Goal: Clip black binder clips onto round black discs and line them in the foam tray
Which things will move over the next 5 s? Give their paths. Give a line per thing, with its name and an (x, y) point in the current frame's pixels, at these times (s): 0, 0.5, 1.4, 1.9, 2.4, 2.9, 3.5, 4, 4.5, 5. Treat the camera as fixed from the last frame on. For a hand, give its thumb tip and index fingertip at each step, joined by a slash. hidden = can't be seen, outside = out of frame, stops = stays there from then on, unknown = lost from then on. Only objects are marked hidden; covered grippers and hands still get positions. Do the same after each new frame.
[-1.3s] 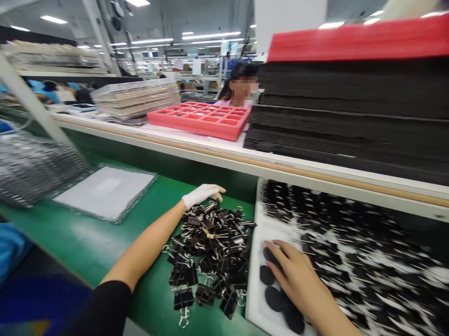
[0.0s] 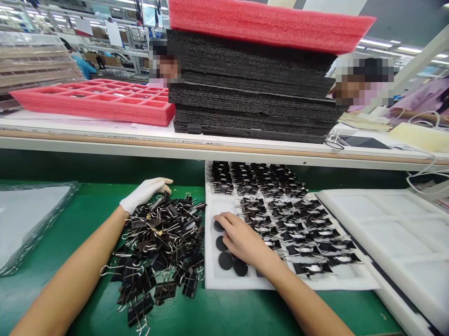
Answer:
right hand: (230, 232)/(214, 221) (223, 230)/(213, 221) (222, 230)/(215, 220) (221, 231)/(216, 219) (221, 232)/(215, 213) (221, 229)/(216, 214) stops

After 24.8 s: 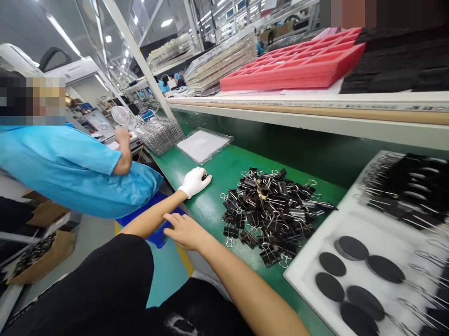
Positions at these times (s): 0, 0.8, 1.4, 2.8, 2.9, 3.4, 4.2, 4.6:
round black disc: (353, 247) (353, 247) (370, 239) (308, 175) (309, 174) (368, 167) (310, 194) (318, 197)
round metal-rimmed part: (204, 176) (228, 162) (255, 146) (269, 138) (270, 140) (308, 145) (270, 153) (276, 160)
left hand: (210, 176)/(206, 177) (251, 135)/(249, 146) (260, 153)/(264, 142) (309, 180)/(348, 143) (312, 182)/(351, 143) (262, 182)/(258, 174) (296, 176)/(270, 169) (300, 199)/(270, 181)
right hand: (174, 235)/(168, 232) (368, 255)/(377, 240) (368, 241)/(363, 234) (309, 175)/(319, 165) (306, 176)/(310, 167) (356, 152)/(359, 163) (301, 189)/(303, 184) (309, 192)/(312, 187)

